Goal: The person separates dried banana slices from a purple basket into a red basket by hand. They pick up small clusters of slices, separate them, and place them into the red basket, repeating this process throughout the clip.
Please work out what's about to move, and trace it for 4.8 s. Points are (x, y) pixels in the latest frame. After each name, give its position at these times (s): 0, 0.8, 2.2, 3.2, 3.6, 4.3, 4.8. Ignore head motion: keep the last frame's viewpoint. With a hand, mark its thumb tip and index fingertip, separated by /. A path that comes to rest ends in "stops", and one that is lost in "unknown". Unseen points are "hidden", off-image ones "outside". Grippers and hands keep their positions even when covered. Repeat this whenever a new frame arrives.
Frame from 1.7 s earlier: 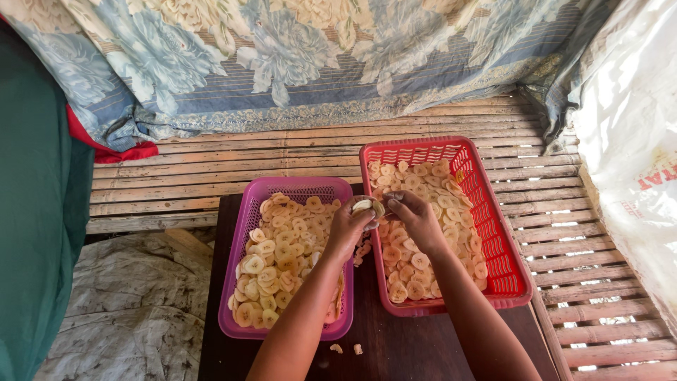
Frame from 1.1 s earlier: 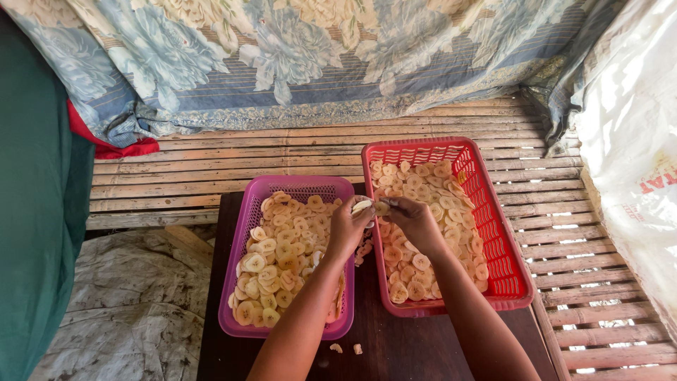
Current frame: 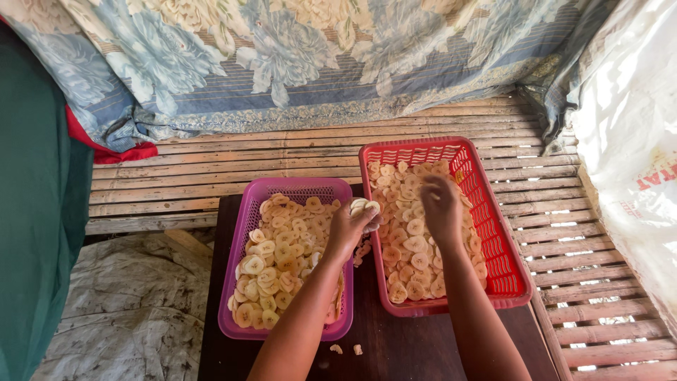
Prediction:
left hand: (372, 209)/(373, 206) (376, 215)/(379, 213) (354, 204)/(368, 196) (356, 203)/(367, 196) (365, 208)/(373, 196) stops
right hand: (423, 189)/(426, 178) (389, 211)/(391, 203) (436, 188)/(442, 175) (431, 189)/(443, 176) (379, 218)/(381, 202) (405, 205)/(407, 203) (458, 207)/(466, 203)

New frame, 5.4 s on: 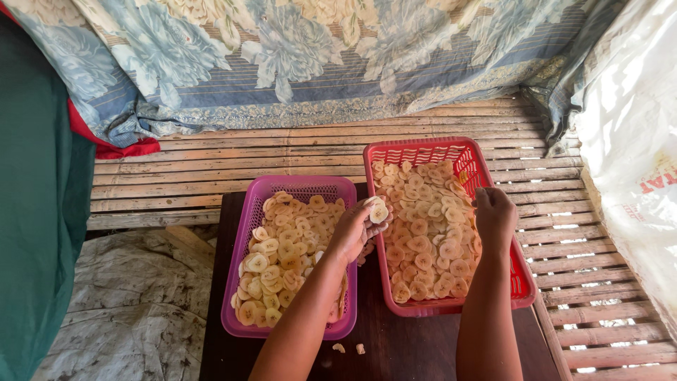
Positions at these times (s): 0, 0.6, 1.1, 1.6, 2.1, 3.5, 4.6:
left hand: (368, 205)/(382, 197) (369, 206)/(381, 197) (368, 207)/(382, 195) (381, 212)/(385, 200) (372, 206)/(377, 205) stops
right hand: (479, 190)/(478, 194) (449, 217)/(464, 210) (473, 191)/(480, 188) (391, 216)/(396, 202) (393, 217)/(393, 210) (405, 216)/(409, 215) (441, 214)/(453, 195)

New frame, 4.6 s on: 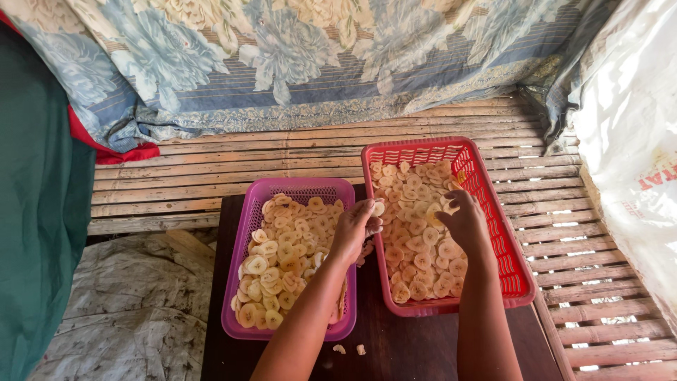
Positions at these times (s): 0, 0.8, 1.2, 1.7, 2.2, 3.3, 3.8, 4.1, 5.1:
small stack of banana slices: (377, 208) (391, 205) (396, 215) hidden hidden hidden hidden hidden hidden
large handful of banana slices: hidden hidden hidden hidden hidden hidden (269, 265) (271, 263) (318, 195)
left hand: (370, 203)/(381, 203) (388, 217)/(388, 203) (388, 220)/(391, 213) (325, 188)/(328, 183) (297, 248)/(288, 228) (299, 269)/(282, 229) (283, 296)/(275, 247) (284, 283)/(275, 248) (307, 188)/(313, 184)
right hand: (439, 214)/(450, 195) (417, 207)/(414, 203) (400, 213)/(398, 211) (410, 252)/(406, 253) (408, 222)/(415, 227) (395, 234)/(397, 231) (392, 236)/(393, 231) (392, 238)/(393, 233) (393, 226)/(393, 221)

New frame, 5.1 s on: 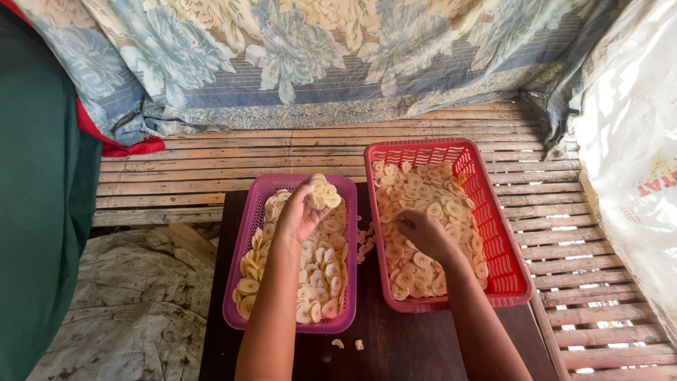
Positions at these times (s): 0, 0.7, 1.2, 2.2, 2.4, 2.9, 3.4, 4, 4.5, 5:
large handful of banana slices: (323, 194) (332, 201) (333, 207) (333, 206) (335, 206) (339, 204) (341, 204) (344, 203) (335, 202) (337, 203)
left hand: (312, 186)/(319, 183) (327, 195)/(326, 186) (334, 201)/(333, 194) (320, 192)/(327, 188) (325, 191)/(335, 192) (343, 200)/(345, 200) (346, 202)/(348, 202) (345, 203)/(346, 199) (331, 194)/(335, 197) (332, 196)/(335, 198)
right hand: (397, 226)/(396, 222) (350, 198)/(346, 199) (349, 200)/(347, 194) (348, 202)/(348, 191) (347, 203)/(347, 192) (351, 205)/(354, 185) (352, 205)/(357, 184) (357, 203)/(359, 186) (371, 197)/(371, 195) (376, 204)/(373, 198)

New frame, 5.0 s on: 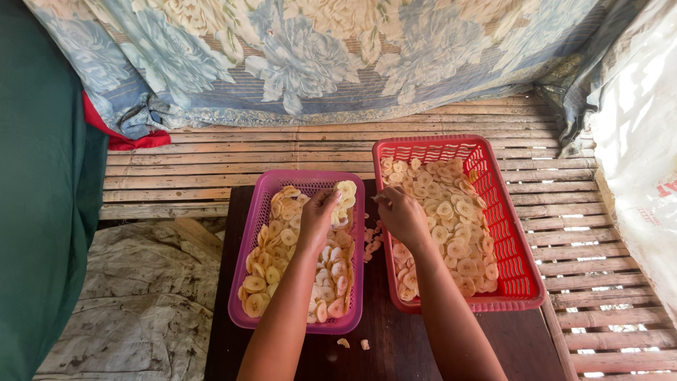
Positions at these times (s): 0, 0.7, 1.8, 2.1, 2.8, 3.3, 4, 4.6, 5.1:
large handful of banana slices: (343, 201) (352, 213) (352, 211) (355, 207) (389, 204) (401, 207) stops
left hand: (338, 194)/(341, 197) (352, 202)/(356, 208) (351, 203)/(353, 205) (352, 197)/(356, 197) (387, 192)/(393, 194) (398, 197)/(402, 200) (398, 201)/(401, 203) (409, 210)/(407, 209) (406, 209)/(405, 208)
right hand: (382, 203)/(379, 197) (363, 210)/(362, 192) (456, 182)/(458, 180) (470, 190)/(468, 182) (439, 192)/(435, 188) (423, 204)/(421, 193) (433, 203)/(430, 205) (425, 211)/(427, 202) (427, 208)/(419, 199)

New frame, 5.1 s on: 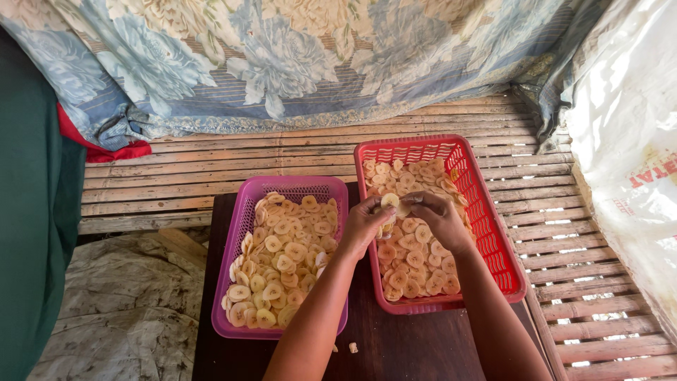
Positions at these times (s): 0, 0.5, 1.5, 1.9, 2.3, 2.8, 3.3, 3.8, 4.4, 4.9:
large handful of banana slices: (388, 211) (393, 212) (386, 207) (398, 214) (385, 217) (387, 211) (390, 212) (388, 209) (347, 195) (345, 197)
left hand: (393, 209)/(392, 208) (397, 215)/(396, 206) (391, 206)/(392, 203) (407, 221)/(405, 217) (387, 199)/(392, 198) (383, 202)/(390, 194) (381, 201)/(392, 194) (381, 201)/(389, 190) (337, 179)/(343, 178) (333, 182)/(339, 185)
right hand: (414, 207)/(405, 198) (412, 211)/(406, 200) (429, 228)/(430, 206) (418, 215)/(415, 205) (426, 222)/(427, 215) (440, 205)/(438, 204) (407, 217)/(406, 203) (408, 210)/(408, 204) (377, 218)/(375, 214) (367, 228)/(364, 222)

